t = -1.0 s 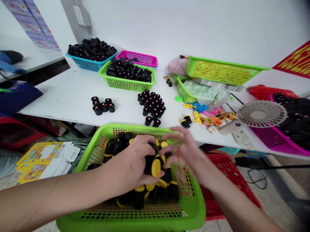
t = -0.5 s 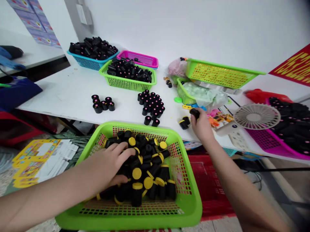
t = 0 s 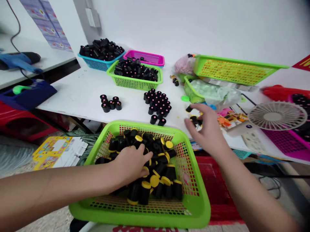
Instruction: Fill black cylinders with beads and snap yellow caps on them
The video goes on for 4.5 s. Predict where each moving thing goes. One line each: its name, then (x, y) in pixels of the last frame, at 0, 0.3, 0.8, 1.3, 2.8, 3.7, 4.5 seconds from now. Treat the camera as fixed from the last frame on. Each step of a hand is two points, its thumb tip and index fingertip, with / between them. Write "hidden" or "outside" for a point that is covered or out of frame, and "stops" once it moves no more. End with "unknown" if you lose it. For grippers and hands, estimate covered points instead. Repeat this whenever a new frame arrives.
bunch of black cylinders with yellow caps: hidden (160, 152) (175, 145) (200, 111) hidden hidden hidden
bunch of black cylinders with yellow caps: hidden hidden hidden hidden hidden (154, 178) (196, 112)
left hand: (146, 169)/(149, 155) (142, 162)/(148, 153) (152, 163)/(153, 141) (137, 191)/(146, 166) (131, 197)/(139, 167) (153, 193)/(169, 167) (145, 172)/(144, 154)
right hand: (187, 121)/(190, 107) (160, 158)/(154, 147) (170, 143)/(170, 139) (199, 110)/(206, 105) (197, 111)/(204, 101) (147, 177)/(147, 156) (188, 112)/(199, 100)

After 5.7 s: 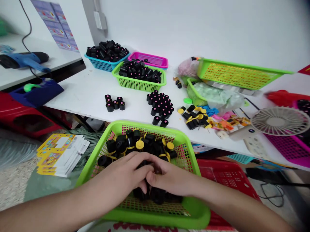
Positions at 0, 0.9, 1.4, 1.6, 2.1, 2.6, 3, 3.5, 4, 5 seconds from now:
bunch of black cylinders with yellow caps: hidden hidden hidden (153, 157) (147, 167) (195, 111) hidden hidden hidden hidden
bunch of black cylinders with yellow caps: hidden hidden hidden hidden hidden hidden (132, 160) (142, 161) (163, 151) hidden
left hand: (140, 174)/(152, 170) (133, 177)/(142, 157) (135, 188)/(140, 172) (130, 189)/(133, 178) (141, 173)/(144, 165) (144, 169)/(142, 162) (129, 167)/(138, 160) (141, 175)/(142, 160) (154, 175)/(147, 144) (131, 194)/(135, 177)
right hand: (142, 183)/(133, 163) (174, 128)/(174, 120) (148, 152)/(142, 149) (152, 162)/(147, 155) (149, 166)/(145, 160) (192, 115)/(192, 108) (167, 138)/(165, 129) (150, 169)/(145, 160) (162, 153)/(161, 140) (158, 157)/(151, 146)

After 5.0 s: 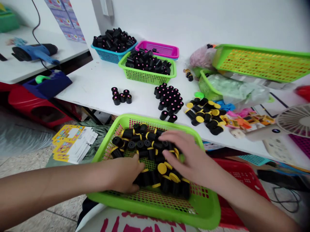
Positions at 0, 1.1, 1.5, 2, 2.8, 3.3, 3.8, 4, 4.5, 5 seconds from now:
bunch of black cylinders with yellow caps: hidden (166, 151) (194, 120) (213, 105) hidden hidden hidden hidden hidden hidden
bunch of black cylinders with yellow caps: hidden (149, 163) (148, 161) (131, 152) (161, 164) (211, 100) hidden hidden hidden hidden
bunch of black cylinders with yellow caps: hidden hidden hidden hidden hidden hidden hidden hidden (135, 155) (170, 154)
left hand: (137, 187)/(141, 170) (150, 170)/(157, 137) (153, 170)/(157, 140) (134, 157)/(141, 151) (147, 159)/(165, 148) (136, 151)/(141, 135) (120, 177)/(133, 153) (121, 180)/(136, 152) (132, 175)/(145, 147) (169, 171)/(186, 146)
right hand: (166, 153)/(159, 142) (159, 151)/(154, 143) (185, 122)/(189, 114) (203, 105)/(212, 89) (154, 173)/(154, 137) (202, 104)/(206, 94) (213, 99)/(223, 88) (209, 101)/(219, 87) (170, 141)/(164, 128) (175, 133)/(147, 145)

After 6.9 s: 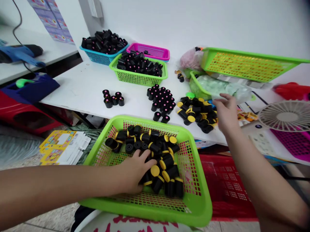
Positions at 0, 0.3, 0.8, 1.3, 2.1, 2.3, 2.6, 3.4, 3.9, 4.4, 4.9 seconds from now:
bunch of black cylinders with yellow caps: hidden hidden (146, 174) (146, 170) (141, 155) (165, 167) (172, 172) (214, 103) hidden hidden hidden
bunch of black cylinders with yellow caps: hidden hidden hidden hidden hidden hidden hidden hidden hidden (171, 167) (193, 134)
left hand: (141, 187)/(154, 163) (147, 189)/(156, 158) (141, 188)/(152, 163) (142, 178)/(151, 164) (146, 162)/(152, 149) (160, 176)/(174, 161) (169, 196)/(189, 154) (147, 167)/(160, 161) (173, 185)/(175, 154) (167, 174)/(173, 151) (180, 173)/(188, 132)
right hand: (214, 102)/(219, 95) (204, 123)/(201, 107) (190, 153)/(181, 137) (176, 160)/(167, 145) (174, 150)/(160, 148) (163, 155)/(144, 162) (174, 147)/(156, 153) (215, 92)/(216, 91) (219, 94)/(214, 93) (236, 97)/(224, 96) (189, 132)/(191, 121)

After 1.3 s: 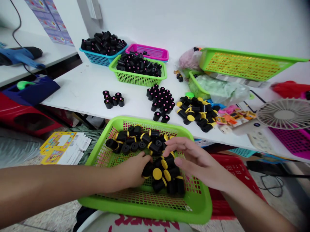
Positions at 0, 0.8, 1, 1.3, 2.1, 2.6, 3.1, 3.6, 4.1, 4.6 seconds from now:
bunch of black cylinders with yellow caps: (147, 169) (141, 154) (166, 165) (172, 170) (213, 103) hidden hidden hidden hidden hidden
bunch of black cylinders with yellow caps: hidden hidden hidden hidden hidden hidden (171, 166) (192, 133) hidden hidden
left hand: (143, 178)/(152, 164) (147, 161)/(152, 148) (160, 174)/(174, 159) (170, 194)/(189, 152) (148, 166)/(161, 160) (174, 183)/(175, 153) (167, 173)/(173, 150) (180, 171)/(187, 131) (110, 124)/(113, 121) (114, 146)/(126, 134)
right hand: (176, 158)/(167, 144) (174, 148)/(161, 147) (163, 154)/(145, 161) (174, 146)/(156, 152) (214, 92)/(214, 91) (217, 93)/(212, 93) (234, 96)/(222, 95) (188, 131)/(190, 120) unknown

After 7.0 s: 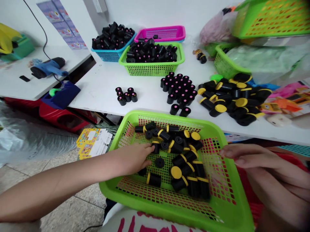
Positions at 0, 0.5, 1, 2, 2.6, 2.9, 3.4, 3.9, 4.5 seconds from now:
left hand: (150, 163)/(154, 152) (141, 131)/(153, 122) (137, 156)/(139, 150) (159, 162)/(158, 153) (161, 157)/(156, 153) (176, 191)/(184, 188) (162, 184)/(164, 183) (165, 187)/(177, 180) (168, 190)/(179, 179)

